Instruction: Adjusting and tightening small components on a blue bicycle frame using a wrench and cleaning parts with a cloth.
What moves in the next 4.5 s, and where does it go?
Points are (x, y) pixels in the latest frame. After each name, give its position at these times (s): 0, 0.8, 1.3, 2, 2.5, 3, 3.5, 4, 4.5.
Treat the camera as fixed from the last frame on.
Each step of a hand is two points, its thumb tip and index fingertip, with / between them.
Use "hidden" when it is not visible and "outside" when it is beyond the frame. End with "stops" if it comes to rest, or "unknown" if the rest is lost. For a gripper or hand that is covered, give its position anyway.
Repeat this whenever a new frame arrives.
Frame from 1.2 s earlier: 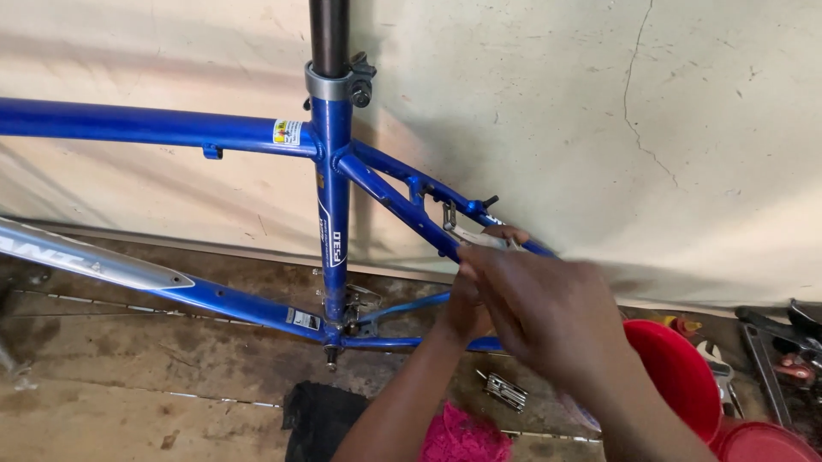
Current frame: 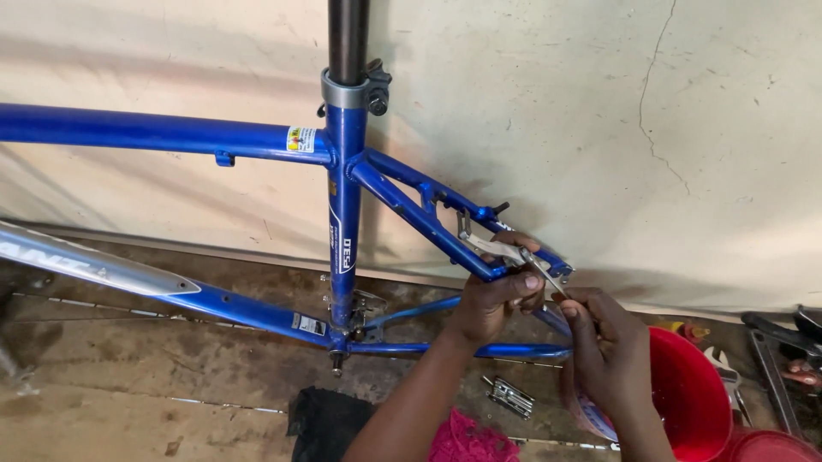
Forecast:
small silver wrench: (545, 275) (522, 264) (536, 224) (535, 295) (533, 200) (542, 260) (545, 305) (498, 258) (633, 234)
silver brake arm: (489, 246) (491, 243) (488, 244) (487, 244) (490, 241) (491, 245) (490, 246) (471, 239) (513, 275)
left hand: (538, 280)/(536, 250) (507, 276)/(532, 252) (534, 283)/(524, 240) (537, 287)/(545, 245) (536, 283)/(533, 226) (538, 282)/(540, 238) (536, 284)/(545, 253) (519, 282)/(537, 248) (535, 312)/(494, 237)
right hand: (569, 303)/(556, 298) (492, 301)/(479, 284) (534, 158)/(551, 202) (514, 329)/(561, 347) (508, 137)/(517, 183) (545, 237)/(555, 268) (535, 337)/(541, 297) (498, 270)/(490, 244) (634, 249)/(613, 221)

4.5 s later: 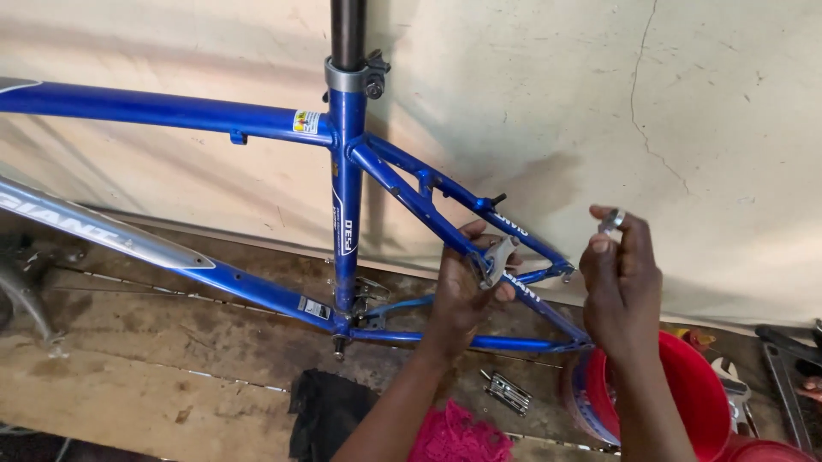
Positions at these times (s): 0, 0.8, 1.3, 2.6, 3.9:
small silver wrench: (611, 223) (543, 229) (526, 249) (526, 265) (525, 261)
silver brake arm: (497, 261) (484, 228) (483, 229) (480, 233) (477, 236)
left hand: (514, 294)/(483, 226) (486, 238)/(478, 222) (504, 228)/(514, 241) (496, 245)/(497, 237) (488, 254)/(475, 237)
right hand: (611, 237)/(595, 212) (555, 236)/(512, 223) (525, 242)/(505, 227) (531, 282)/(524, 258) (531, 277)/(522, 261)

